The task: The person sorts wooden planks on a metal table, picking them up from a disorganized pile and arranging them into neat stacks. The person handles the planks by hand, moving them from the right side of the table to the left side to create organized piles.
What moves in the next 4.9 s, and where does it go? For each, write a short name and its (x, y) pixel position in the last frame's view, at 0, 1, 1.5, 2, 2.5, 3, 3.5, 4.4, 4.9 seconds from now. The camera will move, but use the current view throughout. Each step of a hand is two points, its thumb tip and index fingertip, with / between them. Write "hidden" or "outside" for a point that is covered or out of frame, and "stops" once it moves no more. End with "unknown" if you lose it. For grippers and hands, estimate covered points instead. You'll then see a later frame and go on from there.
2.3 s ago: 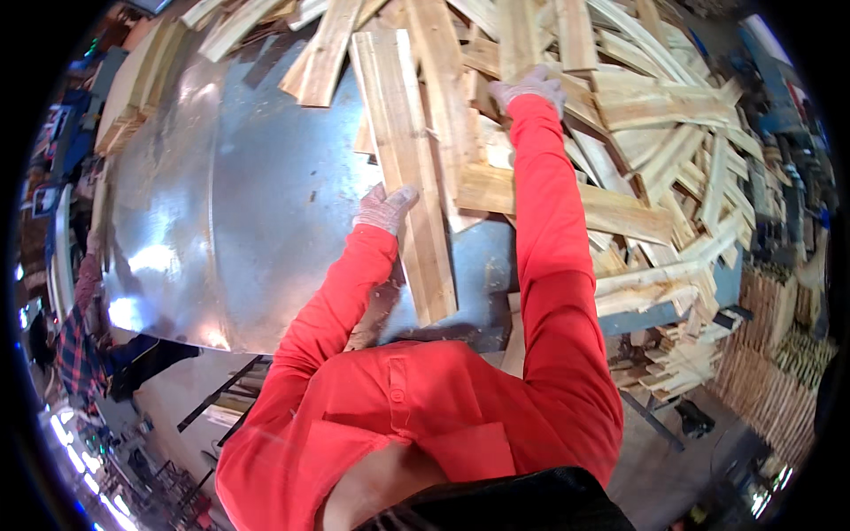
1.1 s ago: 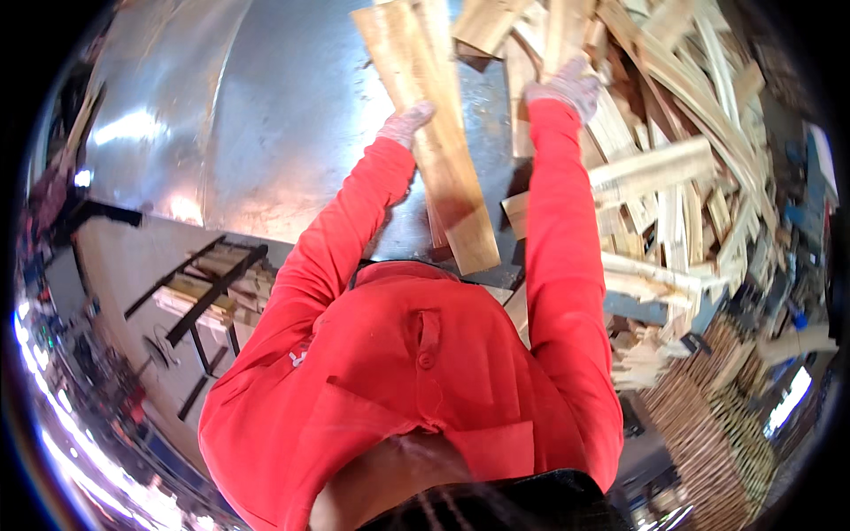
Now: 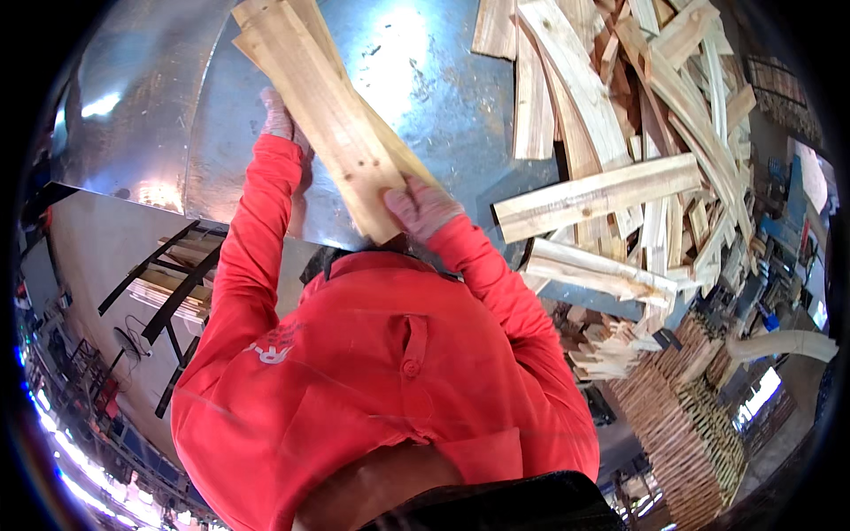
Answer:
bundle of wooden planks: (332, 113) (242, 86) (263, 86) (250, 119) (220, 84) (149, 90) (141, 102) stops
pale wooden plank: hidden (379, 43) (378, 10) hidden hidden hidden hidden hidden hidden
wooden plank: hidden hidden hidden hidden hidden (192, 84) (116, 194) hidden hidden
left hand: (287, 86)/(307, 86) (241, 77)/(207, 64) (262, 176)/(215, 145) (219, 160)/(234, 137) (186, 117)/(196, 117) (146, 161)/(121, 140) (92, 226)/(74, 203) (163, 310)/(164, 307) (187, 99)/(210, 76)
right hand: (389, 200)/(401, 182) (359, 33)/(349, 52) (349, 25)/outside (389, 67)/(402, 49) (193, 131)/(225, 84) (183, 136)/(205, 121) (162, 173)/(134, 147) (252, 97)/(259, 91) (318, 73)/(366, 39)

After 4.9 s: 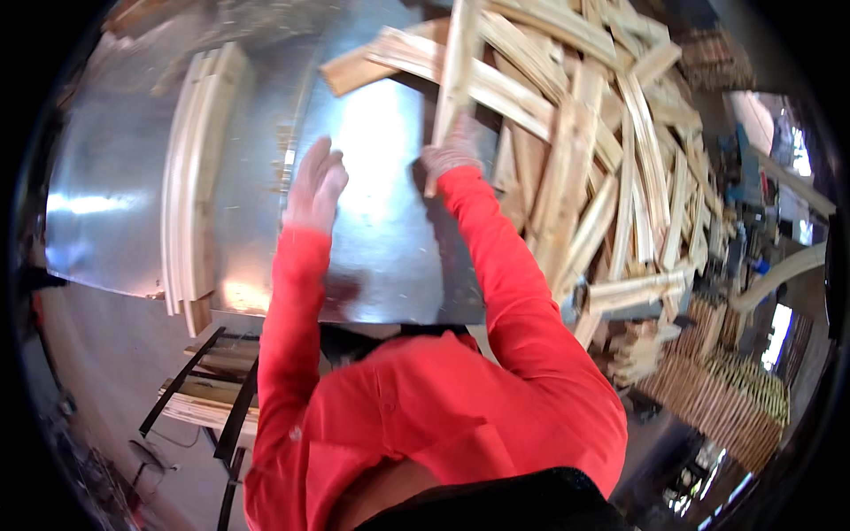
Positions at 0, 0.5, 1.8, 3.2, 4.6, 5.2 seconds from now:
bundle of wooden planks: (458, 73) (448, 181) (409, 220) (415, 207) (323, 190) (329, 252)
pale wooden plank: (465, 77) (465, 77) (480, 85) hidden hidden hidden
wooden plank: hidden hidden hidden outside (418, 183) (360, 238)
left hand: (332, 180)/(331, 157) (447, 171)/(448, 159) (416, 219)/(405, 208) (416, 216)/(386, 198) (346, 195)/(280, 161) (338, 309)/(331, 243)
right hand: (429, 165)/(463, 134) (507, 196)/(548, 166) (522, 151)/(538, 108) outside (417, 103)/(431, 116) (361, 237)/(336, 235)

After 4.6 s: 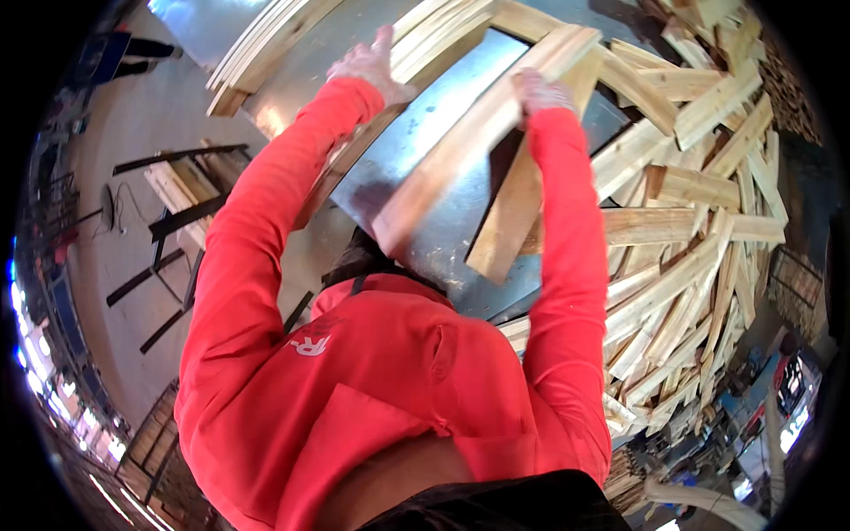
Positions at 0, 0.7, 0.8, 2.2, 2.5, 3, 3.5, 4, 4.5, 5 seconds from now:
bundle of wooden planks: (398, 80) (360, 125) (362, 119) (325, 46) (272, 37) (272, 37) hidden hidden hidden hidden
bundle of wooden planks: hidden hidden hidden hidden hidden hidden hidden (562, 146) (521, 200) (515, 238)
wooden plank: (478, 133) (389, 127) (397, 120) hidden hidden hidden hidden hidden hidden hidden
bark-edged wooden plank: hidden hidden hidden (305, 32) (255, 52) (162, 293) (191, 192) hidden hidden hidden
tan wooden plank: hidden hidden hidden hidden hidden hidden hidden (615, 246) (603, 243) (520, 273)
left hand: (411, 92)/(383, 31) (317, 151)/(362, 108) (348, 142)/(352, 108) (205, 135)/(235, 130) (236, 198)/(232, 165) (209, 300)/(203, 302) (202, 223)/(201, 221) (329, 263)/(336, 256) (466, 241)/(466, 223) (481, 272)/(479, 252)
right hand: (527, 68)/(533, 92) (393, 131)/(378, 120) (369, 117)/(391, 91) outside unknown

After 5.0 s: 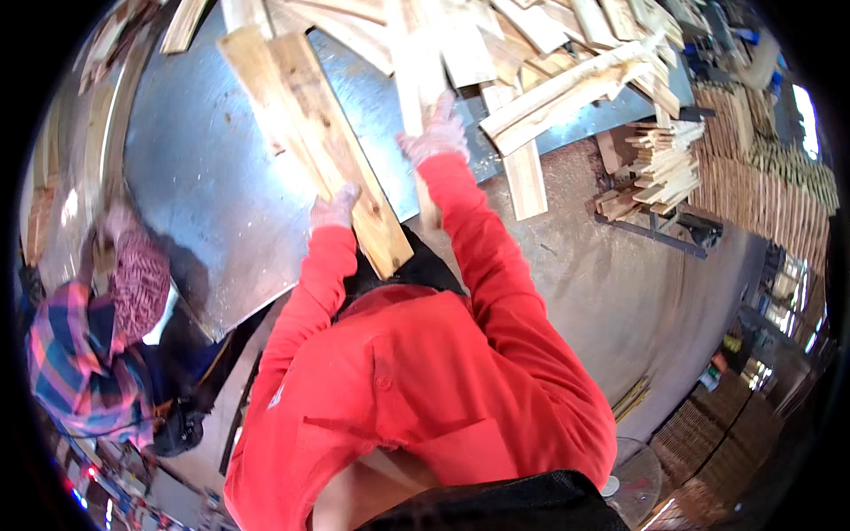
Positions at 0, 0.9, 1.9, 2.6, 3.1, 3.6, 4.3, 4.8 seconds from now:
bundle of wooden planks: (325, 146) (362, 144) (318, 131) (324, 150) (321, 190) (312, 208) (234, 232) (239, 233)
pale wooden plank: (418, 93) (375, 145) hidden hidden hidden hidden hidden hidden
rough pale wooden plank: (571, 93) (518, 82) hidden hidden hidden hidden hidden hidden
pair of wooden planks: hidden hidden (406, 26) (481, 63) (328, 168) hidden hidden hidden
left hand: (353, 189)/(340, 185) (401, 177)/(397, 173) (357, 177)/(282, 183) (355, 191)/(280, 189) (366, 255)/(307, 258) (310, 255)/(304, 215) (282, 275)/(242, 291) (283, 273)/(238, 272)
right hand: (403, 140)/(450, 101) (534, 85)/(517, 28) (361, 108)/(364, 51) (481, 158)/(492, 111) (359, 243)/(370, 215) (349, 180)/(340, 196) (284, 276)/(281, 212) (313, 247)/(311, 230)

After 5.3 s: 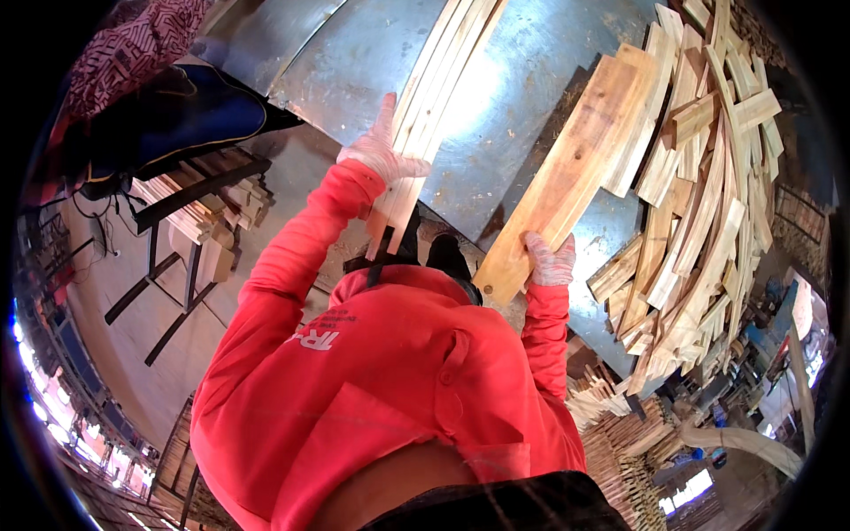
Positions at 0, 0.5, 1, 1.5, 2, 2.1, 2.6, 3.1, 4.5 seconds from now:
bundle of wooden planks: (428, 100) (348, 62) (362, 54) (371, 45) stops
knotty wooden plank: (564, 173) (441, 95) (443, 108) (477, 154) (148, 330) (143, 325) (175, 196) hidden hidden
left hand: (425, 167)/(385, 99) (330, 118)/(306, 71) (350, 113)/(319, 56) (341, 197)/(340, 153) (202, 375)/(193, 373) (193, 341)/(189, 341) (206, 240)/(207, 237) (409, 268)/(405, 259) (592, 227)/(584, 209)
right hand: (529, 232)/(545, 219) (409, 148)/(438, 133) (403, 131)/(466, 102) (550, 273)/(533, 208) (338, 223)/(309, 210) (297, 261)/(275, 257) (421, 244)/(423, 229) (626, 247)/(666, 250) (669, 263)/(677, 285)

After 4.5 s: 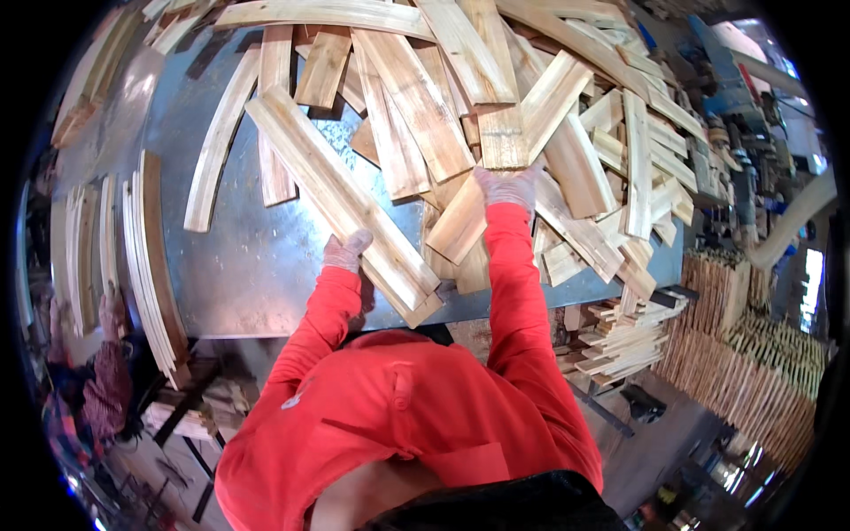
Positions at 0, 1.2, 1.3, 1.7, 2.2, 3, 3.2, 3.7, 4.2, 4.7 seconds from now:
bundle of wooden planks: (343, 202) (291, 175) (289, 159) (323, 178) (319, 202) (251, 235) (247, 255) (244, 237) (248, 229) (247, 236)
tan wooden plank: hidden hidden hidden outside (319, 202) hidden hidden hidden hidden hidden
pale wooden plank: hidden hidden hidden hidden hidden (233, 77) (242, 73) (240, 216) hidden hidden
knotty wooden plank: hidden hidden hidden hidden hidden hidden hidden hidden (257, 208) (298, 211)
left hand: (368, 229)/(358, 220) (335, 224)/(328, 209) (334, 212)/(326, 198) (350, 216)/(339, 207) (334, 233)/(335, 215) (294, 287)/(244, 288) (258, 301)/(238, 284) (287, 279)/(226, 280) (294, 274)/(238, 275) (293, 271)/(234, 273)
right hand: (488, 160)/(541, 162) (441, 31)/(454, 5) (432, 18)/outside (548, 33)/(523, 45) (342, 201)/(359, 150) (245, 145)/(254, 102) (264, 130)/(292, 84) (298, 116)/(307, 79) (314, 313)/(316, 279) (355, 291)/(346, 288)

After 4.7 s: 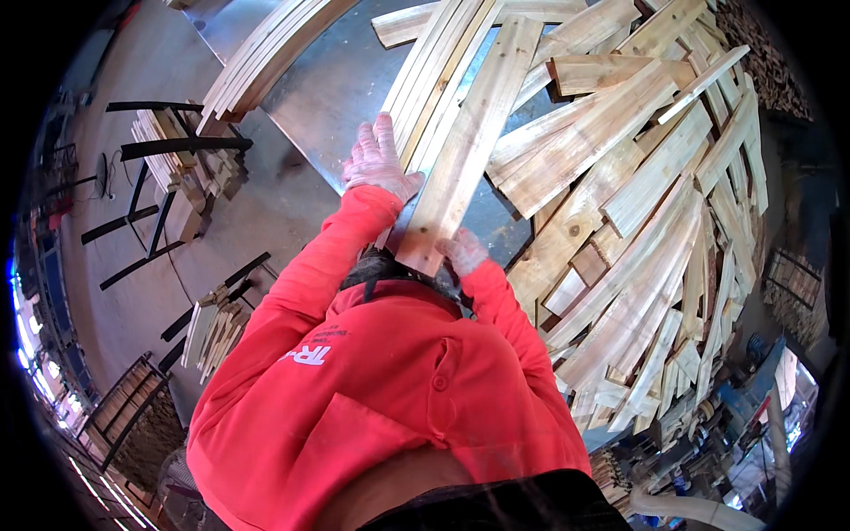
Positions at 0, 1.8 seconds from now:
bundle of wooden planks: (272, 50) (297, 22)
bundle of wooden planks: (425, 106) (353, 39)
knotty wooden plank: (471, 139) (422, 8)
left hand: (420, 174)/(377, 114) (257, 37)/(253, 55)
right hand: (436, 240)/(429, 227) (331, 89)/(372, 75)

